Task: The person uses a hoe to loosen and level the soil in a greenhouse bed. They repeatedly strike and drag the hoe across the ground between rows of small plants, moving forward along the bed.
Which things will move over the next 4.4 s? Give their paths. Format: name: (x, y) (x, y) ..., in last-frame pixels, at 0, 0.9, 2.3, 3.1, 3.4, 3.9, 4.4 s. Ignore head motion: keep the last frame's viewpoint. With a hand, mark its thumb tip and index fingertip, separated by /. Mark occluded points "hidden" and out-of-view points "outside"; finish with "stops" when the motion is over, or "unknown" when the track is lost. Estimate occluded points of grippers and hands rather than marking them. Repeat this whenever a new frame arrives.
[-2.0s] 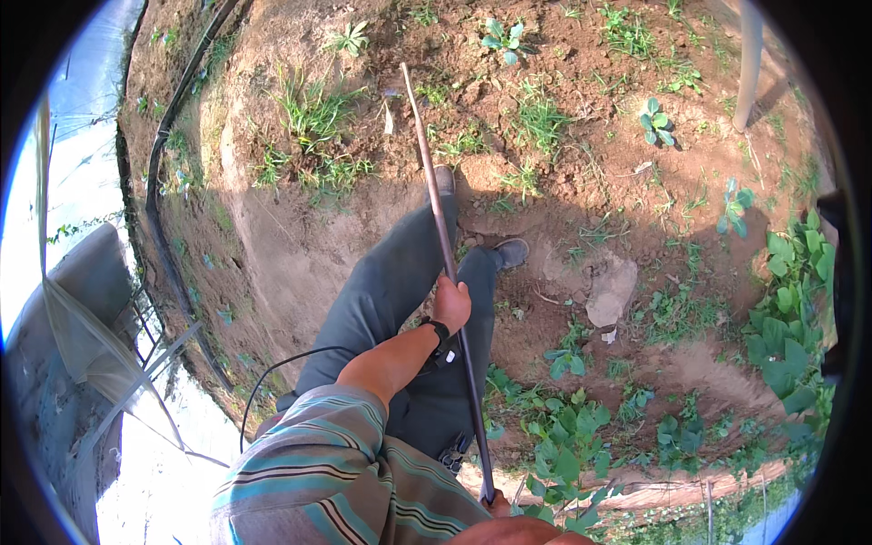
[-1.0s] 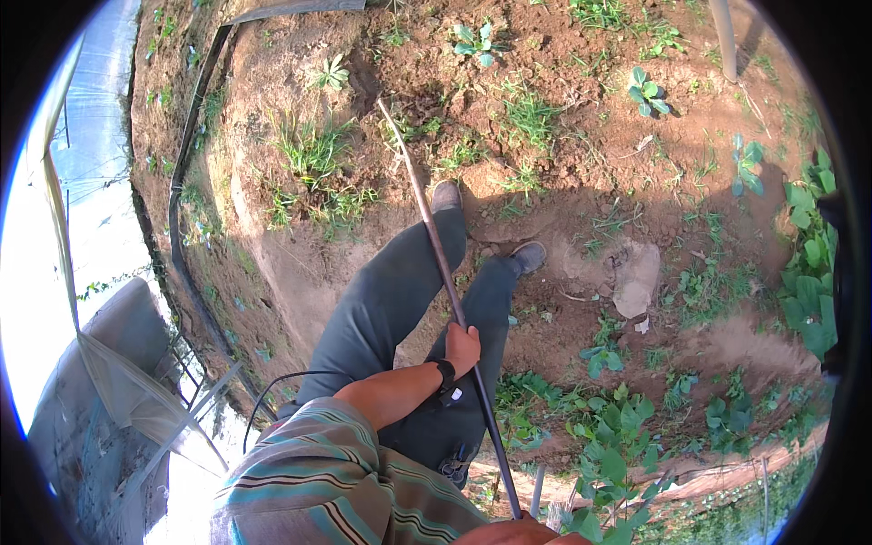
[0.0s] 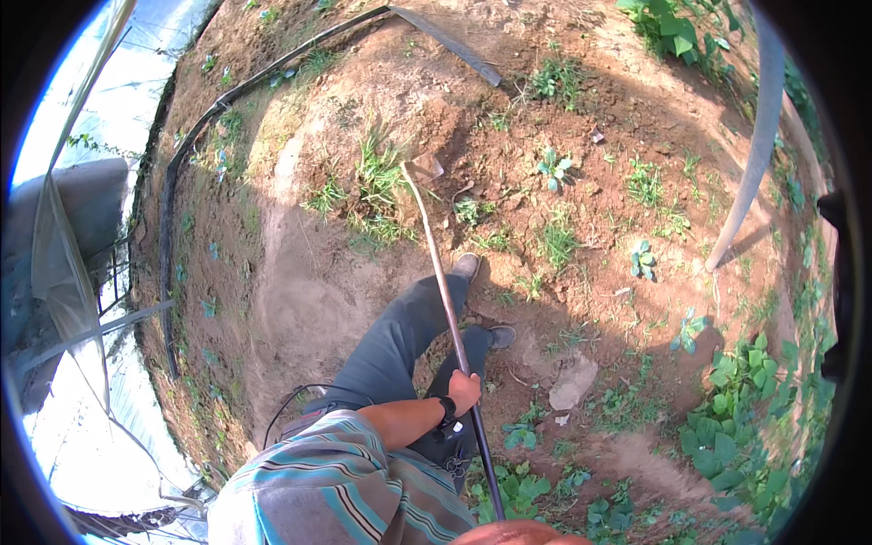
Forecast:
long-handled hoe: (447, 300) (409, 233) (255, 225) (169, 271) (158, 293) (143, 331) (150, 335)
left hand: (476, 372)/(469, 378) (310, 333)/(302, 330) (314, 438)/(318, 439) (255, 440)/(258, 441) (260, 446)/(265, 446) (209, 452)/(210, 452) (177, 416)/(178, 416)
right hand: outside (621, 389)/(631, 382) (295, 256)/(306, 254) (162, 270)/(167, 277) (150, 296)/(152, 296) (145, 347)/(143, 348) (155, 362)/(154, 365)

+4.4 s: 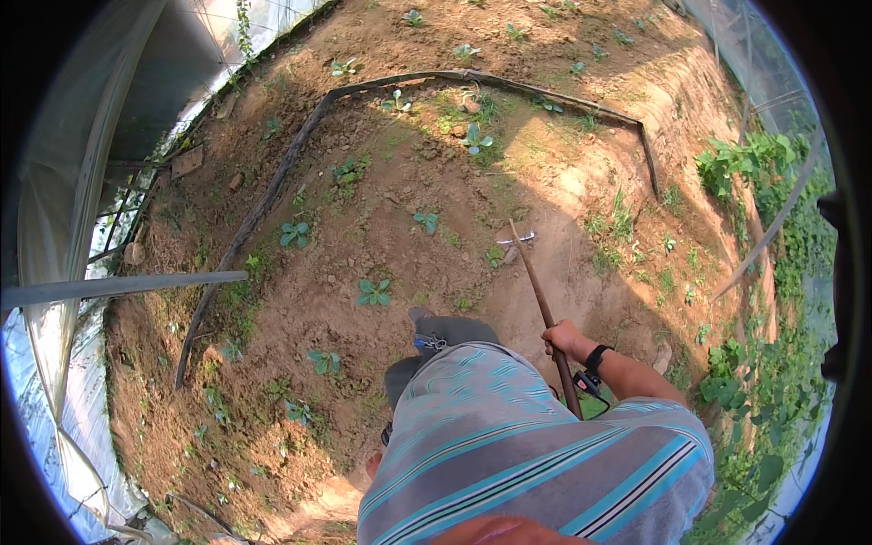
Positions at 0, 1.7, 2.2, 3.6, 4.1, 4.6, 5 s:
long-handled hoe: (541, 300) (427, 345) (392, 319) (401, 167) (402, 172) (408, 172) (391, 196)
left hand: (369, 453)/(369, 454) (261, 345)/(263, 350) (272, 298)/(274, 300) (404, 179)/(397, 182) (405, 184)/(398, 187) (411, 180)/(405, 184) (392, 208)/(385, 209)
right hand: (543, 339)/(546, 342) (417, 396)/(419, 400) (393, 407)/(396, 399) (335, 303)/(343, 307) (340, 306)/(345, 312) (357, 310)/(363, 313) (328, 338)/(333, 345)

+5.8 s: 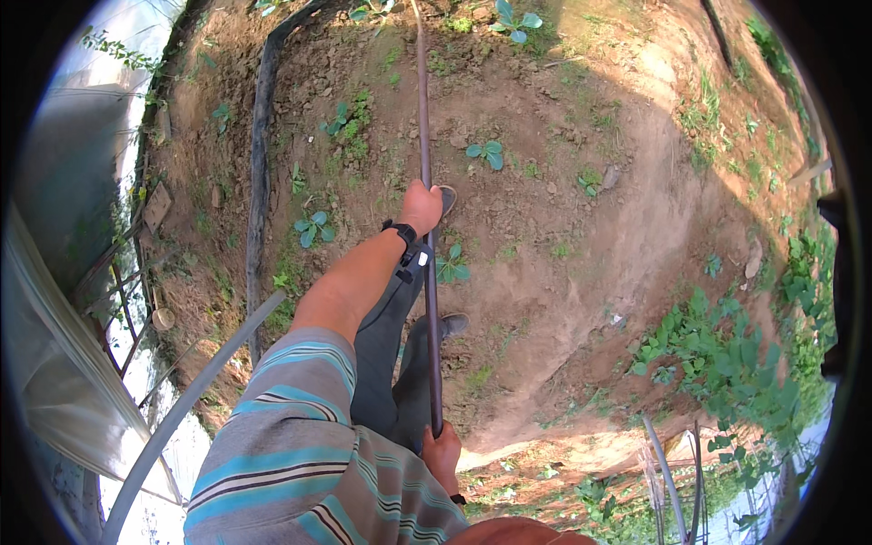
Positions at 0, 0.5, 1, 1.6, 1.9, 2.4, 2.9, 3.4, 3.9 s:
long-handled hoe: (425, 170) (426, 275) (397, 214) (427, 232) (447, 269) (432, 342) (408, 284) (411, 338) (373, 286)
left hand: (437, 198)/(428, 204) (444, 349)/(435, 351) (415, 233)/(406, 239) (441, 268)/(431, 270) (456, 297)/(445, 297) (448, 411)/(440, 412) (427, 315)/(418, 315) (440, 393)/(439, 397) (399, 298)/(394, 303)
right hand: (427, 432)/(437, 429) (448, 529)/(455, 527) (451, 448)/(458, 444) (439, 474)/(445, 471) (443, 482)/(449, 481) outside (445, 490)/(451, 488) outside (483, 464)/(489, 460)

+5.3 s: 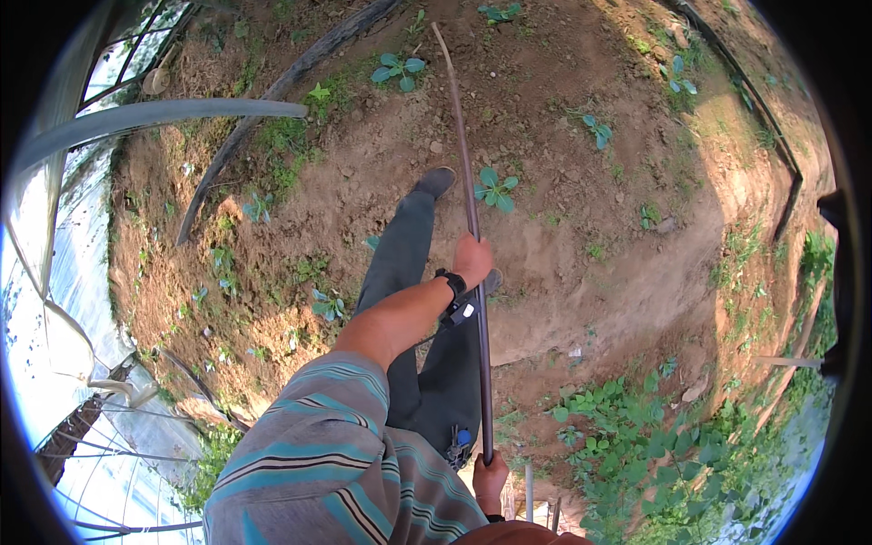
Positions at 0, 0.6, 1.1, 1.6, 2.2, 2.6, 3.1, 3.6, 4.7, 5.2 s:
long-handled hoe: (470, 204) (405, 219) (426, 242) (412, 229) (412, 256) (381, 187) (408, 248) (326, 206) (342, 234) (439, 262)
left hand: (485, 237)/(473, 241) (426, 255)/(420, 261) (450, 279)/(442, 285) (439, 261)/(435, 268) (445, 302)/(438, 310) (414, 225)/(410, 233) (455, 301)/(452, 310) (360, 243)/(358, 242) (376, 242)/(378, 253) (500, 318)/(508, 325)
right hand: (480, 454)/(485, 450) (473, 461)/(476, 456) (498, 482)/(504, 479) (497, 472)/(503, 469) (512, 505)/(518, 501) (491, 436)/(499, 434) (558, 503)/(564, 500) (485, 398)/(493, 394) (526, 414)/(534, 405) (625, 513)/(632, 509)

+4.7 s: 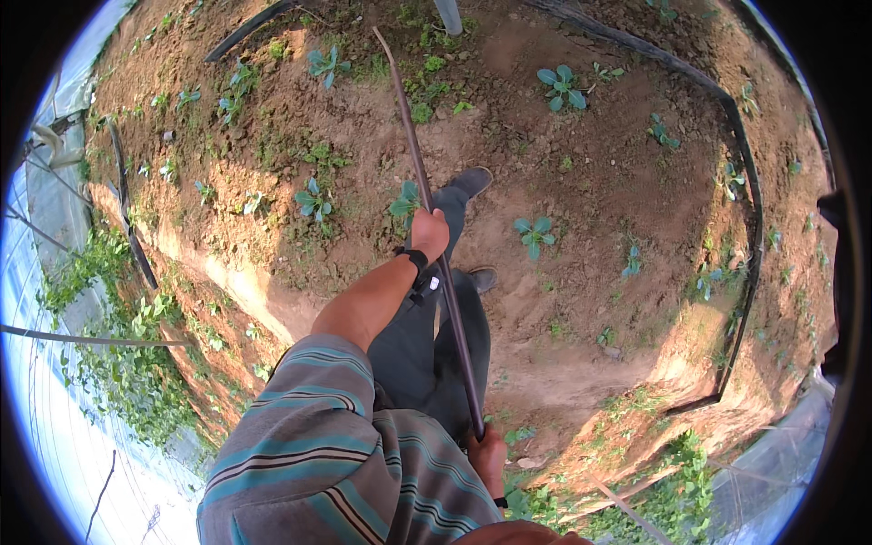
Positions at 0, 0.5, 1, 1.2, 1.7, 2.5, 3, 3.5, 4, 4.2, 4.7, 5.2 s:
long-handled hoe: (422, 184) (471, 267) (423, 120) (459, 221) (485, 257) (454, 241) (415, 179) (403, 120) (371, 74) (351, 51) (377, 61) (359, 57)
left hand: (441, 213)/(431, 220) (488, 347)/(489, 356) (443, 150)/(435, 159) (473, 263)/(468, 263) (509, 332)/(503, 337) (480, 305)/(478, 311) (443, 210)/(445, 225) (430, 146)/(423, 157) (407, 92)/(407, 105) (391, 65)/(396, 77) (424, 75)/(421, 88) (401, 65)/(393, 79)
right hand: (473, 434)/(481, 430) (494, 534)/(498, 533) (454, 404)/(463, 403) (485, 494)/(491, 492) (504, 539)/(507, 540) (507, 508)/(514, 510) (490, 445)/(499, 443) (499, 396)/(509, 396) (515, 331)/(530, 332) (507, 259)/(524, 254) (592, 275)/(608, 275) (554, 231)/(571, 232)

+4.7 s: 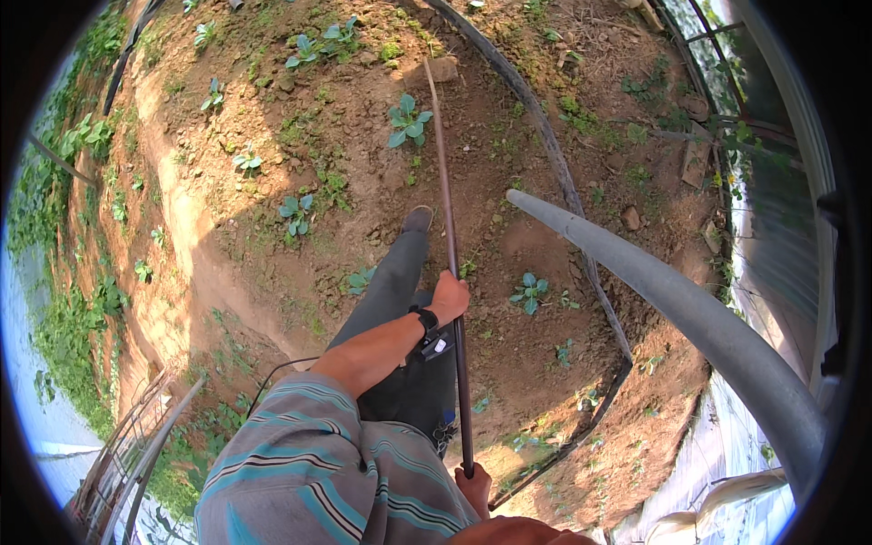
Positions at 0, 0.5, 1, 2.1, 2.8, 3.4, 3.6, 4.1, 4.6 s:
long-handled hoe: (450, 234) (442, 203) (432, 181) (415, 163) (361, 194) (436, 280) (455, 307) (341, 224) (435, 301)
left hand: (465, 280)/(454, 283) (460, 256)/(446, 256) (452, 233)/(440, 237) (435, 199)/(423, 203) (391, 222)/(389, 235) (481, 326)/(476, 332) (514, 373)/(509, 379) (362, 223)/(365, 232) (494, 373)/(487, 376)
right hand: (456, 468)/(462, 468) (455, 453)/(461, 453) (462, 449)/(469, 451) (457, 423)/(466, 423) (470, 431)/(480, 426) (554, 496)/(561, 491) (576, 520)/(583, 516) (477, 416)/(488, 408) (557, 520)/(565, 517)

